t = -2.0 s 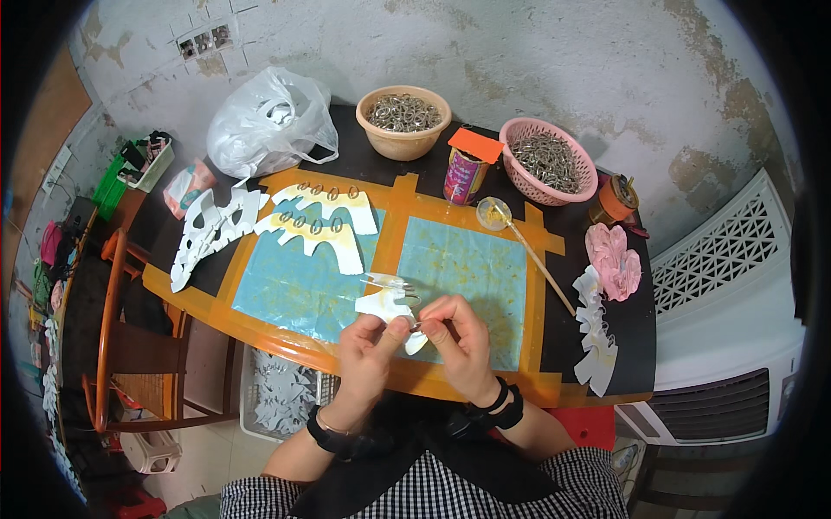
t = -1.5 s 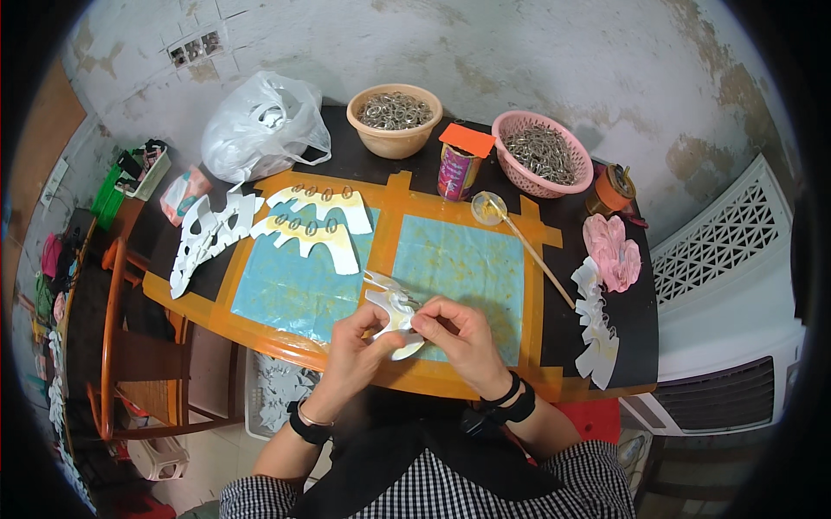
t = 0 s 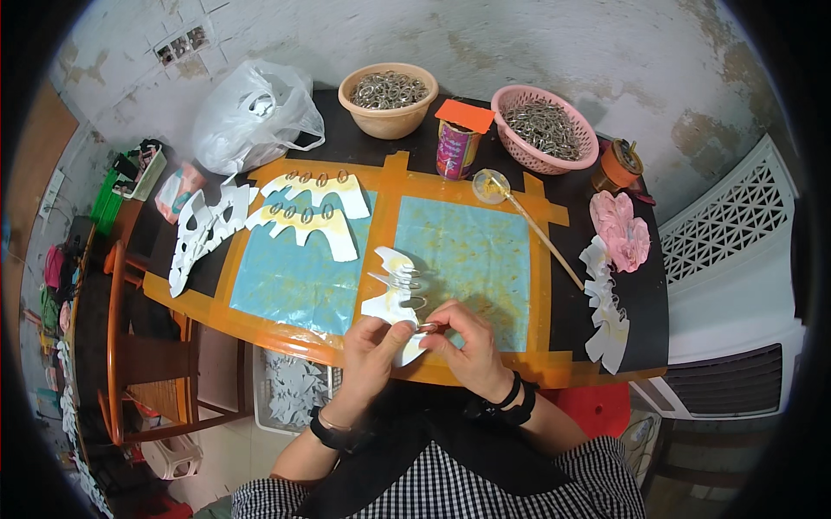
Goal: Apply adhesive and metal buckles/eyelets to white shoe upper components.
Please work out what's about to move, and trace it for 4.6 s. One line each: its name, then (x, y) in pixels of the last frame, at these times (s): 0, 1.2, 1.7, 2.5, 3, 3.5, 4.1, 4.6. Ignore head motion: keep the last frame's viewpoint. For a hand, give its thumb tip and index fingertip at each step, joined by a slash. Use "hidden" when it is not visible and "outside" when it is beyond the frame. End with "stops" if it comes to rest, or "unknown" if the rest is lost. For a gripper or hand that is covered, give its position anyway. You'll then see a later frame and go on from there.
white shoe upper piece with metal rings: (396, 304) (414, 305) (395, 335) (405, 337) (405, 328) (407, 320) (417, 302) (438, 310)
left hand: (406, 325)/(408, 318) (420, 369)/(409, 337) (401, 294)/(406, 313) (400, 302)/(401, 297) (393, 293)/(405, 294) (358, 263)/(385, 267) (407, 302)/(412, 298) (422, 298)/(432, 309)
right hand: (418, 338)/(427, 329) (422, 327)/(428, 324) (412, 350)/(422, 346) (439, 306)/(423, 329) (405, 326)/(411, 327) (425, 318)/(422, 322) (429, 312)/(434, 312) (442, 324)/(447, 325)

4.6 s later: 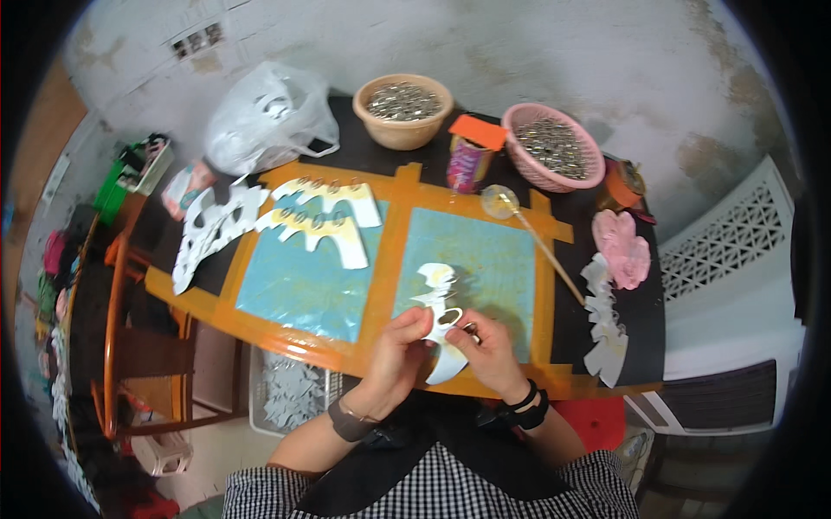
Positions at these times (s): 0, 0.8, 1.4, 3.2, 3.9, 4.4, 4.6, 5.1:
white shoe upper piece with metal rings: (440, 319) (594, 310) stops
white shoe upper piece with metal rings: (316, 228) (316, 228) (314, 228) (410, 321) (392, 319) (396, 328) (392, 333) (388, 336)
left hand: (423, 308)/(433, 319) (427, 371)/(439, 356) (265, 240)/(254, 223) (375, 309)/(364, 305) (381, 307)/(362, 299) (378, 333)/(363, 315) (378, 332)/(367, 298) (379, 332)/(379, 311)
right hand: (442, 333)/(446, 335) (608, 320)/(623, 311) (362, 271)/(370, 245) (388, 303)/(388, 298) (391, 309)/(391, 297) (385, 316)/(390, 310) (384, 321)/(387, 317) (387, 325)/(388, 321)

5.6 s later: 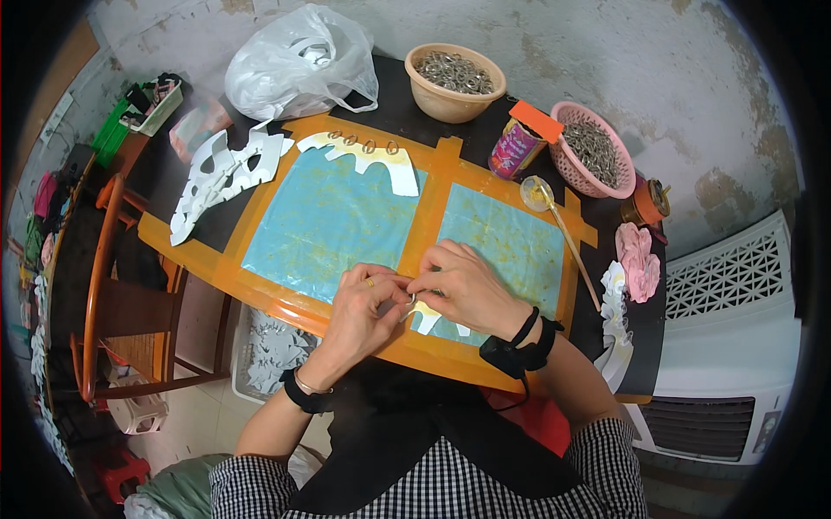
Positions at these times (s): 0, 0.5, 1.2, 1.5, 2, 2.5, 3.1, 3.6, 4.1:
right hand: (423, 298)/(418, 294) (422, 299)/(424, 295) (428, 306)/(422, 302) (428, 299)/(421, 291) (434, 304)/(435, 299) (435, 306)/(434, 296) stops

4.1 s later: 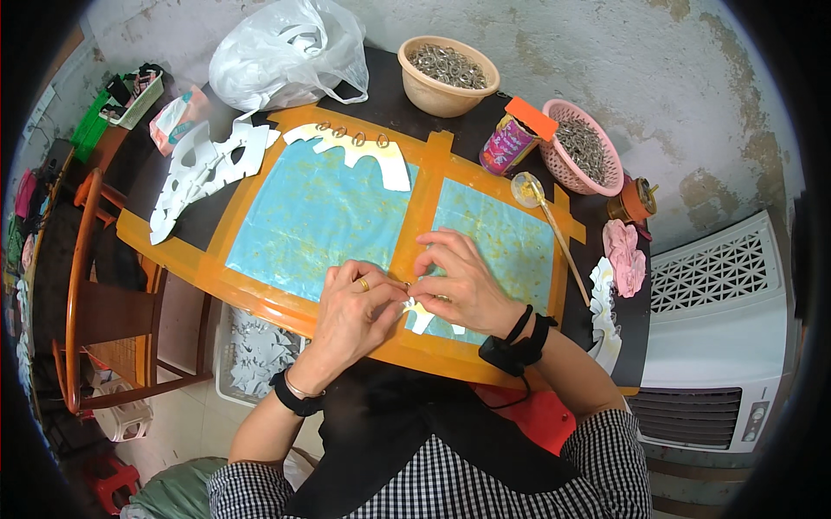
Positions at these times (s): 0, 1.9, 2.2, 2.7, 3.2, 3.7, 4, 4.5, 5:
left hand: (397, 308)/(402, 299) (394, 324)/(405, 306) (403, 336)/(407, 309) (403, 335)/(412, 302) (376, 296)/(391, 285) (392, 287)/(392, 279) (386, 298)/(395, 280) (388, 300)/(394, 284) (391, 296)/(384, 288)
right hand: (422, 297)/(421, 294) (436, 306)/(417, 303) (437, 300)/(415, 298) (432, 308)/(413, 290) (429, 321)/(407, 302) (430, 327)/(405, 302) (427, 329)/(415, 312) stops

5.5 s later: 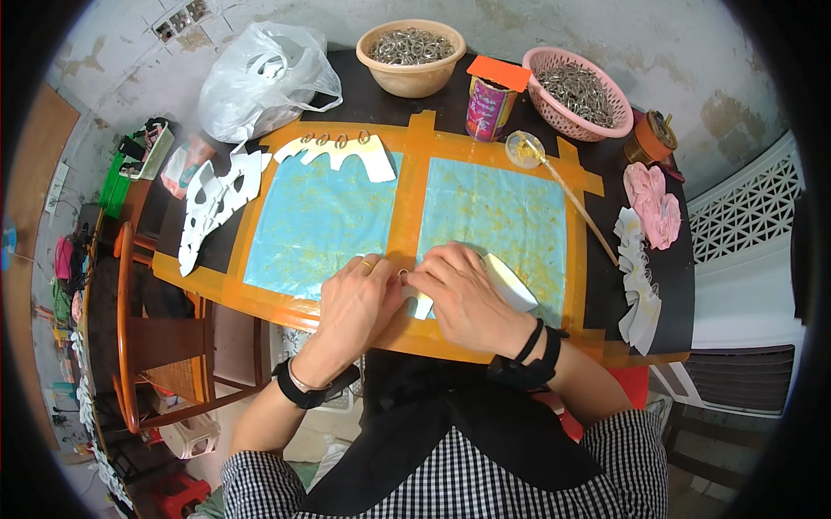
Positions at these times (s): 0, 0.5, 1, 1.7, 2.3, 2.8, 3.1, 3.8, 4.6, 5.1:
left hand: (398, 284)/(387, 283) (395, 291)/(386, 288) (394, 292)/(382, 293) (390, 296)/(382, 289) (383, 314)/(393, 295) (389, 316)/(400, 290) (387, 317)/(401, 294) (402, 340)/(400, 304) (396, 329)/(397, 307) (396, 329)/(400, 308)
right hand: (431, 300)/(418, 285) (421, 300)/(410, 277) (419, 307)/(412, 276) (419, 310)/(413, 278) (420, 310)/(412, 278) (427, 313)/(415, 279) (437, 323)/(418, 292) (433, 330)/(421, 298) stops

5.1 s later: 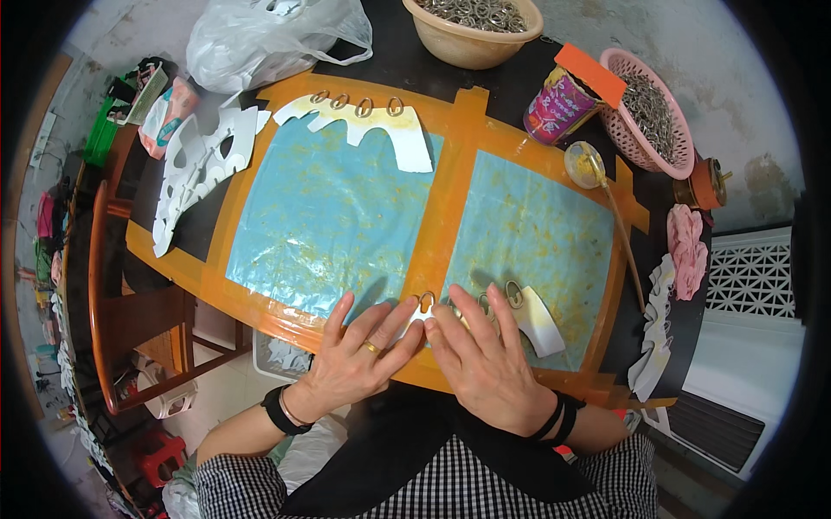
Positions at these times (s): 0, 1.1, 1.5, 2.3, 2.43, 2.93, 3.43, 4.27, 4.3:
white shoe upper piece with metal rings: (462, 315) (461, 319) (460, 315) (465, 315) (469, 316) (463, 298) (464, 303) (459, 314) (458, 314)
left hand: (403, 343)/(413, 324) (405, 345)/(410, 329) (405, 342)/(416, 321) (412, 306)/(420, 284) (415, 311)/(424, 289) (402, 279)/(388, 232) (441, 287)/(425, 257) (442, 297)/(426, 263) (442, 296)/(425, 262)
right hand: (446, 354)/(440, 323) (448, 354)/(440, 325) (452, 353)/(441, 320) (469, 305)/(451, 263) (458, 304)/(437, 260) (456, 279)/(446, 269) (452, 281)/(447, 270) (466, 301)/(467, 292) (464, 302)/(465, 293)

